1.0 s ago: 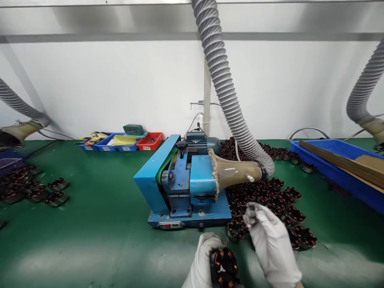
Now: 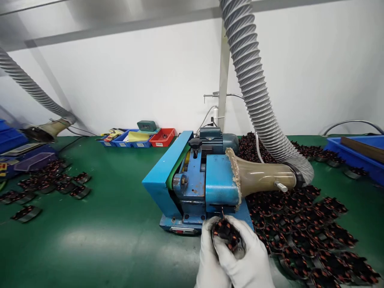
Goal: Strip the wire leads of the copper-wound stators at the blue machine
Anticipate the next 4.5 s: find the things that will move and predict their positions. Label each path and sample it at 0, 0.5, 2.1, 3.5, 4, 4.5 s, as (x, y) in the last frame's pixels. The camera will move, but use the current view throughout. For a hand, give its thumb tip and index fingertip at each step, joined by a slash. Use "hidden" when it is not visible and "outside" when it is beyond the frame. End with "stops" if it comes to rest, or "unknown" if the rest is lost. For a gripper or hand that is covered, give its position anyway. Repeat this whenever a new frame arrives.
black copper-wound stator: (226, 234) (229, 249) hidden (233, 279) outside hidden
left hand: (223, 236)/(215, 221) (227, 248)/(220, 227) unknown
right hand: (220, 235)/(222, 220) (221, 250)/(223, 230) (275, 232)/(266, 229) (288, 277)/(274, 266) (298, 253)/(283, 258) (277, 246)/(270, 230)

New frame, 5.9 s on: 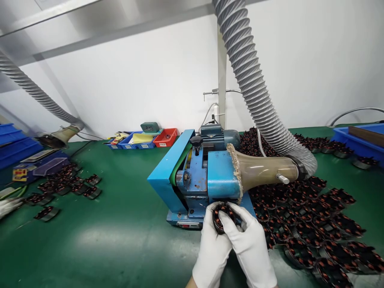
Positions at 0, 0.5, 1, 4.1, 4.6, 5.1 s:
black copper-wound stator: (224, 218) (214, 273) (96, 200) stops
black copper-wound stator: (266, 238) (266, 238) (265, 238) (246, 277) (245, 275) (244, 273)
left hand: (232, 218)/(224, 205) (233, 283)/(217, 249) unknown

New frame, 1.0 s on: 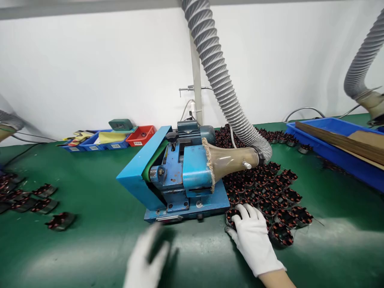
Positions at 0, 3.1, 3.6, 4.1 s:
black copper-wound stator: (235, 218) (210, 247) stops
right hand: (231, 224)/(232, 221) (228, 262)/(224, 228) (245, 213)/(240, 205) (224, 217)/(223, 204)

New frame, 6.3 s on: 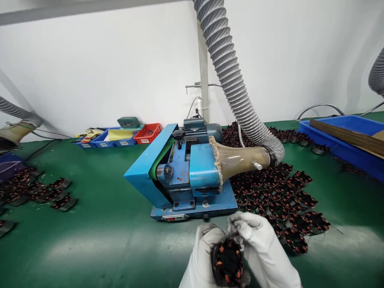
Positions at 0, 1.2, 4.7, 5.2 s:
black copper-wound stator: (227, 261) (209, 207) (59, 209) (59, 209)
black copper-wound stator: (273, 229) (273, 229) (215, 240) (218, 244)
right hand: (240, 218)/(238, 216) (206, 201)/(206, 196) (210, 248)/(218, 220) (253, 210)/(247, 218)

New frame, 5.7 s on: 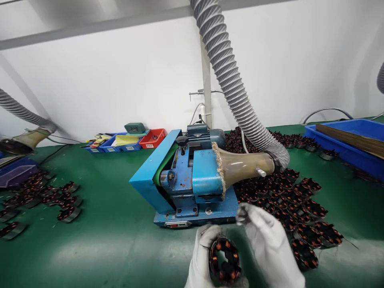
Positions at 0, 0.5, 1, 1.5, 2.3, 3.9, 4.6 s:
black copper-wound stator: (224, 261) (214, 213) (216, 213) (222, 266) (219, 268) (230, 270) (210, 215)
left hand: (235, 274)/(221, 232) (213, 218)/(209, 202) (215, 214)/(212, 202) (237, 282)/(221, 240) (216, 235)/(221, 240) (242, 287)/(234, 239) (216, 215)/(207, 206)
right hand: (247, 213)/(243, 206) (203, 216)/(204, 205) (203, 214)/(205, 204) (230, 247)/(228, 253) (230, 266)/(230, 256) (230, 235)/(231, 239) (204, 212)/(209, 201)

